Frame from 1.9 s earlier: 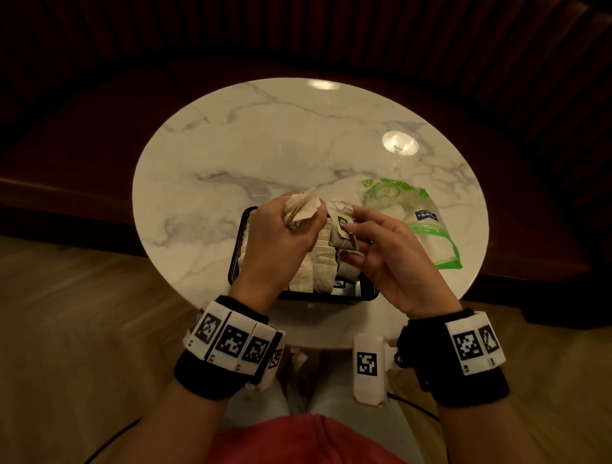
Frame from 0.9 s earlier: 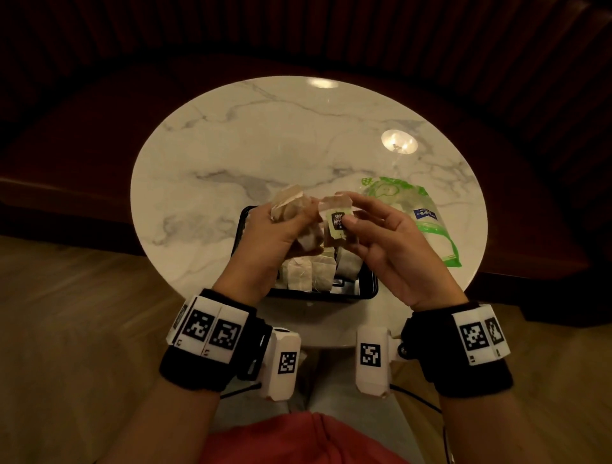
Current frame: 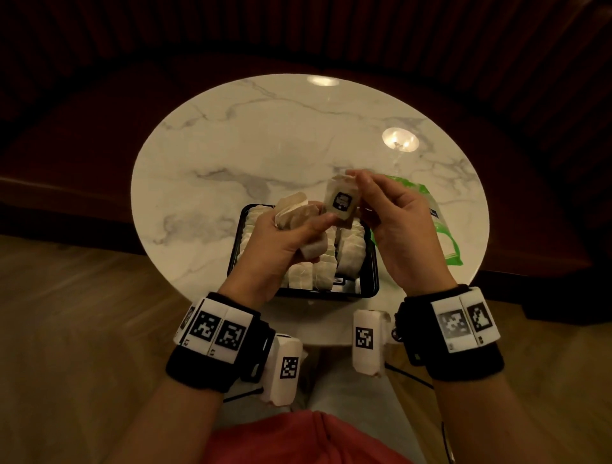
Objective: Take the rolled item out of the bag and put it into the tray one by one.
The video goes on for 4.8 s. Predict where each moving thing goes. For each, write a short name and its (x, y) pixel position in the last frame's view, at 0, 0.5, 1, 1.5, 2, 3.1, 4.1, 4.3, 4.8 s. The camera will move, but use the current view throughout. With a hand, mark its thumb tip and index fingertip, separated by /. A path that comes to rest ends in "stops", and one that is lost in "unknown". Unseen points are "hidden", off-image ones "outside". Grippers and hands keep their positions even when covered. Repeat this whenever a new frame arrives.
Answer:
bunch of white tea bags: (298, 220) (295, 216) (301, 230) (282, 230) (291, 234) (303, 233) (308, 248) (311, 246) (300, 234)
tea bag with dark tag: (341, 199) (336, 196) (351, 223) (353, 271) (351, 269) (351, 269) hidden hidden hidden
white rolled tea bag: hidden hidden hidden hidden hidden (343, 242) (350, 276) stops
left hand: (329, 218)/(330, 212) (323, 209)/(325, 204) (326, 226)/(327, 227) (304, 217)/(302, 223) (303, 207)/(314, 221) (333, 241)/(333, 237) (320, 241)/(334, 233) (330, 256)/(339, 243) (332, 254)/(335, 243)
right hand: (364, 179)/(349, 173) (347, 214)/(352, 192) (367, 206)/(362, 202) (358, 254)/(354, 255) (355, 239)/(352, 240) (348, 217)/(344, 209) (352, 231)/(344, 228) (333, 232)/(327, 217) (354, 221)/(348, 223)

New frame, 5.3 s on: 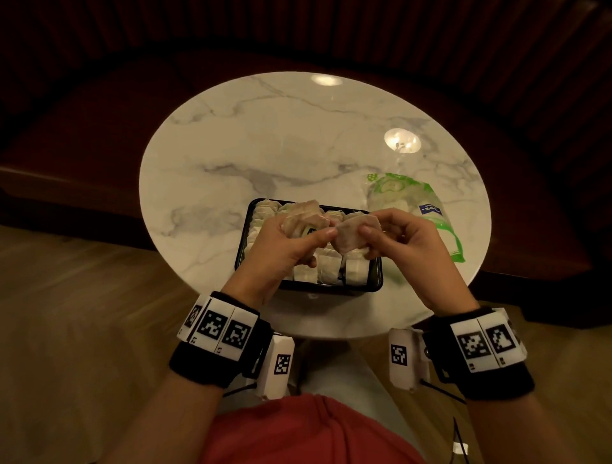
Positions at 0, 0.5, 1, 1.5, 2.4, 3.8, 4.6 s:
bunch of white tea bags: (304, 220) (295, 240) (294, 247) (297, 246) (292, 243) stops
white rolled tea bag: (355, 232) (354, 271) (350, 268) (353, 275) (353, 275) hidden hidden
tea bag with dark tag: hidden hidden hidden (307, 257) (356, 255) (354, 270) (355, 274)
left hand: (332, 229)/(332, 227) (316, 234)/(312, 235) (316, 248)/(315, 247) (330, 264)/(322, 242) (316, 247)/(320, 244) stops
right hand: (363, 230)/(358, 224) (353, 270)/(351, 263) (347, 267)/(347, 251) (327, 238)/(331, 241) (356, 257)/(354, 253) (353, 272)/(345, 251) (356, 252)/(350, 254)

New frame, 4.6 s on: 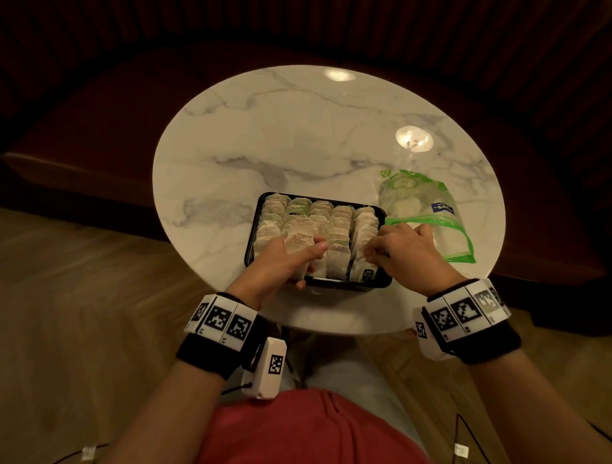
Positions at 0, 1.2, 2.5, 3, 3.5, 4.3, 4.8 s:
bunch of white tea bags: (299, 237) (306, 229) (291, 229) (298, 234) (300, 228) (294, 215) (289, 217)
white rolled tea bag: hidden (331, 231) (338, 262) stops
white rolled tea bag: hidden hidden hidden hidden (319, 225) (326, 213) (315, 211)
left hand: (323, 243)/(326, 238) (325, 237)/(323, 239) (311, 228)/(316, 236) (326, 255)/(323, 241) (329, 241)/(326, 233) (317, 224)/(322, 220) (319, 220)/(321, 214)
right hand: (367, 249)/(360, 251) (347, 218)/(339, 215) (333, 271)/(343, 240) (327, 230)/(329, 225) (332, 222)/(335, 221) (346, 212)/(341, 208) (338, 226)/(336, 222)

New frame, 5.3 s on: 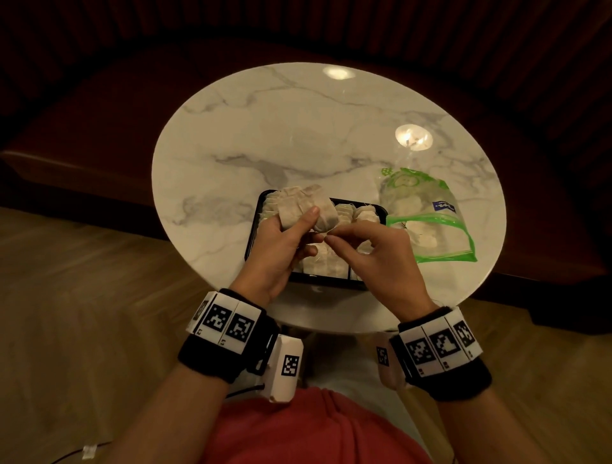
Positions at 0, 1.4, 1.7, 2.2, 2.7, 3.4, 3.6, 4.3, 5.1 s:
bunch of white tea bags: (291, 209) (293, 225) (292, 226) (291, 226) (299, 236) (298, 214) (303, 222) (302, 225) (301, 213)
white rolled tea bag: (321, 210) (339, 259) stops
white rolled tea bag: hidden hidden hidden hidden (319, 227) (333, 227) (333, 237) (333, 240) (335, 221)
left hand: (315, 209)/(322, 208) (307, 226)/(318, 232) (304, 226)/(316, 233) (311, 238)/(315, 233) (329, 247)/(325, 239) (329, 218)/(329, 217) (331, 225)/(339, 218) (329, 229)/(336, 228) (327, 205)/(337, 220)
right hand: (330, 238)/(328, 234) (338, 265)/(343, 243) (340, 268)/(340, 235) (327, 261)/(339, 228) (332, 219)/(331, 216) (346, 210)/(339, 205) (340, 210)/(335, 212) (355, 196)/(355, 200) (353, 209)/(349, 200)

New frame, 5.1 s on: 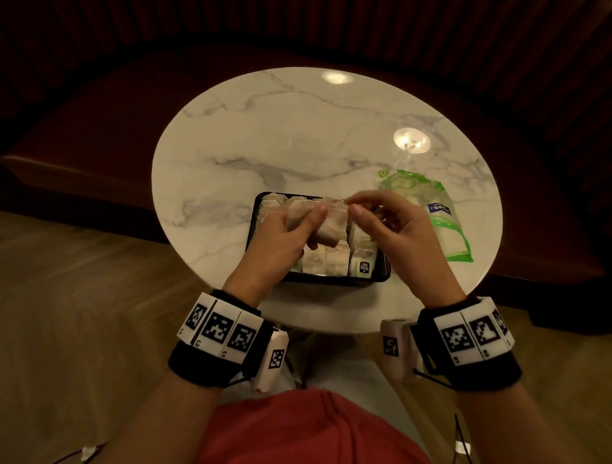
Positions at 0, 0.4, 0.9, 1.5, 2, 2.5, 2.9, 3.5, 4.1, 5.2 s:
bunch of white tea bags: (298, 213) (297, 228) hidden hidden hidden hidden hidden hidden hidden hidden
white rolled tea bag: (332, 221) (359, 238) (364, 260) (363, 259) (361, 261) (360, 263) (360, 266) (359, 261) (361, 261) hidden
white rolled tea bag: hidden hidden (296, 236) (294, 238) (291, 241) (292, 242) (290, 242) (291, 242) (289, 241) (295, 254)
left hand: (324, 205)/(334, 219) (316, 218)/(328, 234) (312, 226)/(324, 242) (309, 229)/(319, 245) (307, 232)/(317, 248) (307, 234)/(316, 249) (307, 234)/(316, 249) (306, 237)/(316, 250) (306, 234)/(315, 247) (299, 205)/(327, 243)
right hand: (349, 209)/(345, 200) (368, 227)/(363, 225) (361, 258)/(360, 248) (371, 250)/(366, 246) (361, 268)/(353, 252) (362, 266)/(358, 254) (361, 261)/(354, 265) (360, 261)/(354, 252) (365, 257)/(355, 248) (308, 235)/(305, 221)

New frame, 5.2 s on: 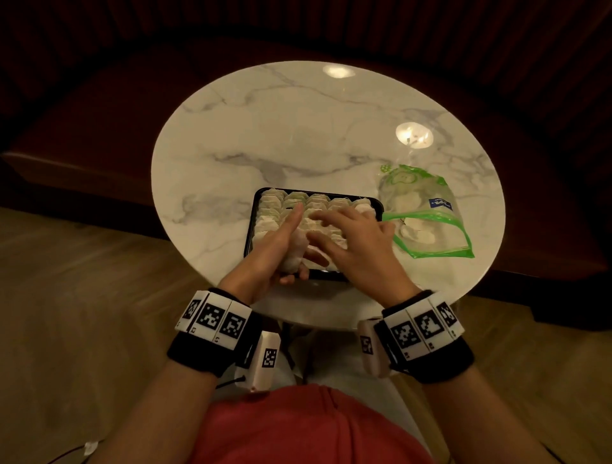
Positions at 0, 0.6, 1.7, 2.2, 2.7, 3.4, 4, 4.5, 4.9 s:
white rolled tea bag: (295, 251) (347, 226) (293, 251) (294, 251) (295, 251) (295, 251) hidden hidden hidden
clear and green plastic bag: (425, 210) (425, 210) (425, 210) (425, 210) (433, 205) (435, 205) (442, 195) (457, 193) (457, 193)
clump of white tea bags: hidden hidden hidden hidden hidden hidden (452, 206) (398, 178) (323, 200)
left hand: (298, 201)/(327, 239) (257, 211)/(262, 214) (253, 233)/(253, 218) (313, 217)/(311, 202) (420, 237)/(415, 235) (414, 217)/(427, 205) (409, 199)/(423, 186) (374, 143)/(407, 170) (338, 188)/(339, 196)
right hand: (308, 231)/(305, 217) (359, 220)/(365, 220) (296, 248)/(289, 215) (420, 232)/(419, 230) (418, 231)/(418, 225) (411, 231)/(409, 216) (435, 215)/(434, 199) (382, 189)/(381, 168) (306, 231)/(306, 194)

